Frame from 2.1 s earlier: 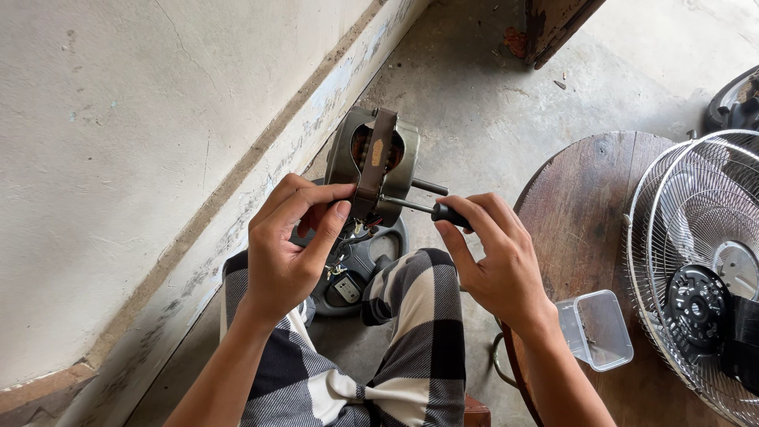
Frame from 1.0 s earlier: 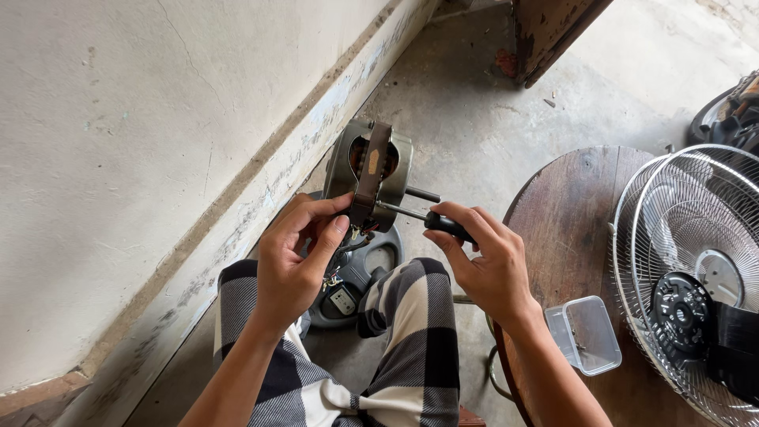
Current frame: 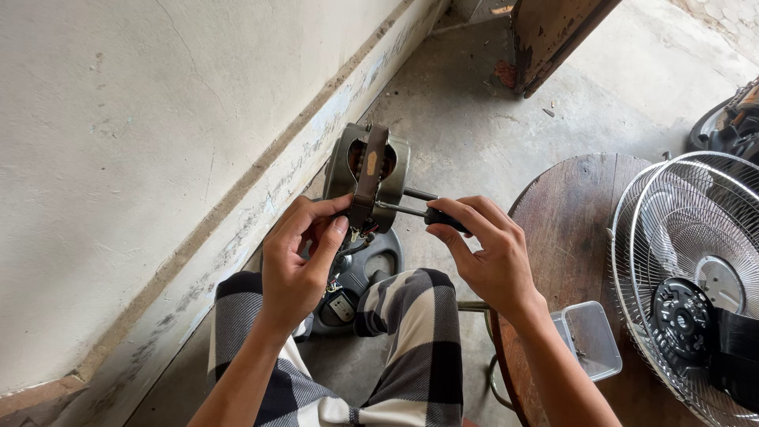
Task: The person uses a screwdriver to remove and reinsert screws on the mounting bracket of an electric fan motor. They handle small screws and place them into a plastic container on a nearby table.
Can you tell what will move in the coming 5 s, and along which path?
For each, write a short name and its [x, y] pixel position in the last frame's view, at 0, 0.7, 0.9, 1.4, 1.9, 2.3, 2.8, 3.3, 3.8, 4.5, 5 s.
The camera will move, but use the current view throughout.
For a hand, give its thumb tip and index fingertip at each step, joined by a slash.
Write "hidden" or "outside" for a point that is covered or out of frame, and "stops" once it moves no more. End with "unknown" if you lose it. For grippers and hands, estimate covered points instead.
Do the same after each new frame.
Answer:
left hand: [342, 222]/[351, 204] [350, 228]/[349, 210] [357, 225]/[350, 209] [352, 216]/[349, 206] [352, 214]/[349, 206] [351, 214]/[346, 202] [353, 214]/[348, 199] [354, 215]/[349, 200] [371, 222]/[347, 194] [374, 217]/[347, 187] [369, 219]/[351, 199]

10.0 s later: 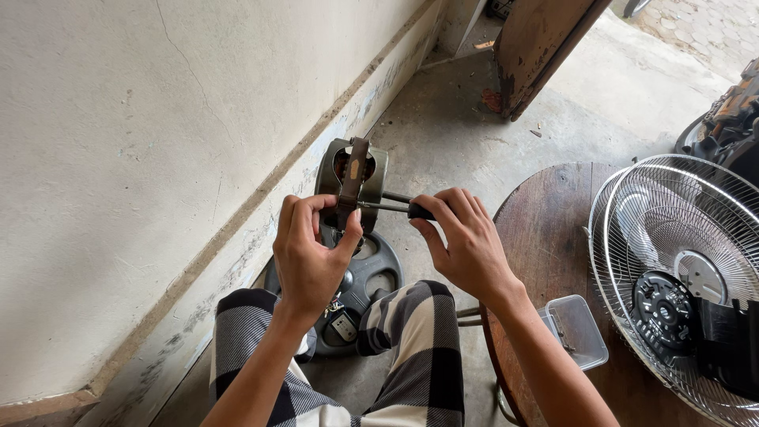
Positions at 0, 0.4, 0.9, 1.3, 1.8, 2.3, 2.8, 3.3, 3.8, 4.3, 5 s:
black-handled screwdriver: [413, 210] [412, 209] [411, 211] [410, 210] [411, 212] [416, 214] [419, 217] [427, 224] [427, 228] [423, 251] [417, 309]
long silver screw: [359, 203] [359, 203] [360, 203] hidden hidden hidden hidden hidden hidden [385, 261] [397, 319]
left hand: [359, 214]/[335, 205] [358, 212]/[331, 198] [362, 212]/[355, 199] [358, 212]/[357, 195] [356, 214]/[358, 196] [360, 205]/[355, 199] [366, 205]/[359, 200] [366, 211]/[364, 201] [371, 221]/[369, 213] [379, 267]/[384, 259] [395, 323]/[394, 314]
right hand: [415, 222]/[417, 201] [414, 222]/[416, 199] [413, 224]/[414, 201] [411, 224]/[412, 201] [411, 225]/[413, 203] [416, 226]/[421, 205] [419, 229]/[424, 207] [426, 235]/[432, 212] [426, 240]/[430, 218] [419, 264]/[426, 246] [408, 312]/[398, 316]

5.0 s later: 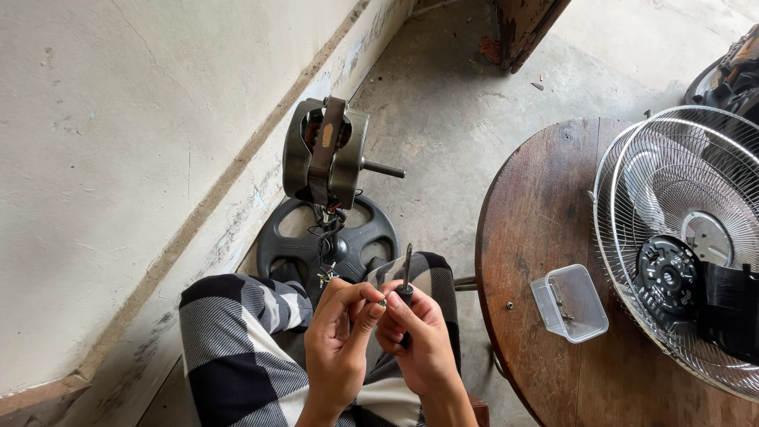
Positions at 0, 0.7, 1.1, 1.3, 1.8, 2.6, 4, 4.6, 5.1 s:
black-handled screwdriver: [404, 291] [424, 300] [463, 312] [499, 324] [542, 354] [530, 329] [522, 357] [486, 352] [475, 351]
long silver screw: [382, 302] [386, 307] [419, 313] [439, 312] [494, 320] [496, 303] [470, 331] [429, 340] [418, 339]
small metal nut: [509, 306] [509, 306] [509, 306] [509, 306] [509, 306] hidden [476, 337] [441, 340] [431, 339]
left hand: [380, 307]/[379, 298] [383, 312]/[371, 303] [411, 316]/[401, 309] [430, 316]/[422, 309] [488, 323]/[481, 320] [491, 306]/[485, 304] [464, 339]/[452, 327] [427, 347]/[414, 337] [414, 349]/[402, 335]
right hand: [395, 294]/[385, 299] [406, 301]/[398, 302] [450, 307]/[439, 314] [483, 315]/[473, 329] [525, 332]/[523, 327] [513, 312]/[519, 298] [483, 343]/[481, 331] [448, 344]/[444, 332] [437, 343]/[433, 333]

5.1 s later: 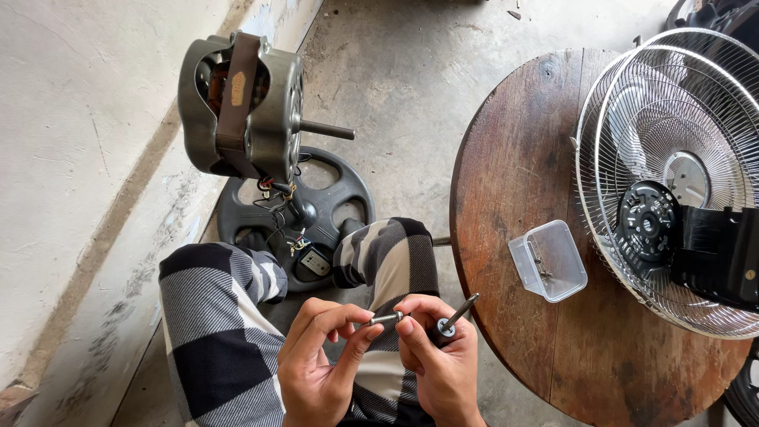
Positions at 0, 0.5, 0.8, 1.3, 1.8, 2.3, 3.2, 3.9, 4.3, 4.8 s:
left hand: [379, 329]/[366, 316] [376, 331]/[365, 314] [373, 328]/[367, 315] [374, 329]/[370, 316] [370, 327]/[365, 315] [371, 330]/[358, 308] [371, 331]/[358, 309] [369, 331]/[355, 309] [357, 327]/[337, 317] [359, 327]/[338, 322]
right hand: [405, 320]/[402, 309] [405, 320]/[400, 310] [406, 320]/[401, 311] [406, 320]/[401, 313] [411, 317]/[398, 309] [402, 321]/[398, 311] [401, 323]/[397, 314] [400, 323]/[395, 313] [396, 327]/[391, 308] [385, 325]/[389, 313]

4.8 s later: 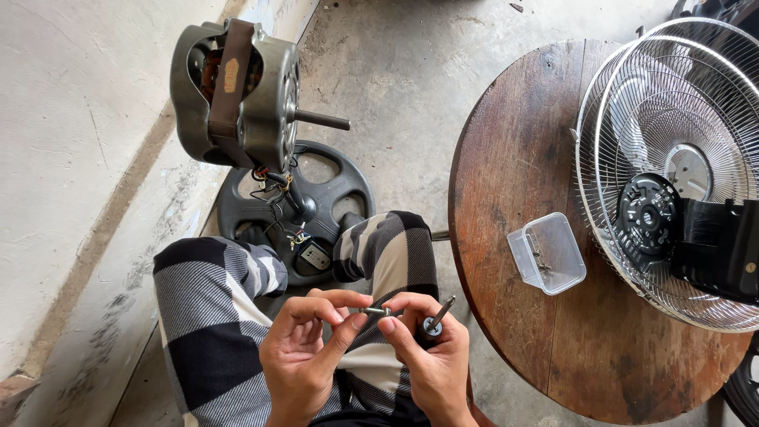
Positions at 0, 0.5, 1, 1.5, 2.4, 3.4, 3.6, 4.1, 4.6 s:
black-handled screwdriver: [433, 325] [433, 328] [432, 329] [432, 332] [450, 330] [533, 346] [553, 349] [586, 338] [577, 315]
long silver screw: [376, 311] [375, 313] [372, 312] [374, 310] [395, 307] [495, 314] [520, 314] [565, 283] [558, 271]
small metal nut: [388, 312] [387, 315] [384, 315] [387, 312] [405, 310] [492, 319] [513, 320] [564, 290] [558, 280]
left hand: [358, 322]/[336, 317] [358, 317]/[344, 303] [357, 319]/[339, 308] [359, 318]/[339, 307] [382, 313]/[368, 293] [486, 322]/[475, 301] [510, 320]/[507, 299] [545, 285]/[543, 272] [556, 270]/[554, 258]
right hand: [384, 321]/[388, 308] [384, 321]/[388, 309] [380, 323]/[387, 315] [381, 323]/[388, 305] [399, 318]/[406, 306] [492, 325]/[494, 315] [514, 326]/[515, 315] [553, 311]/[555, 300] [547, 292]/[553, 282]

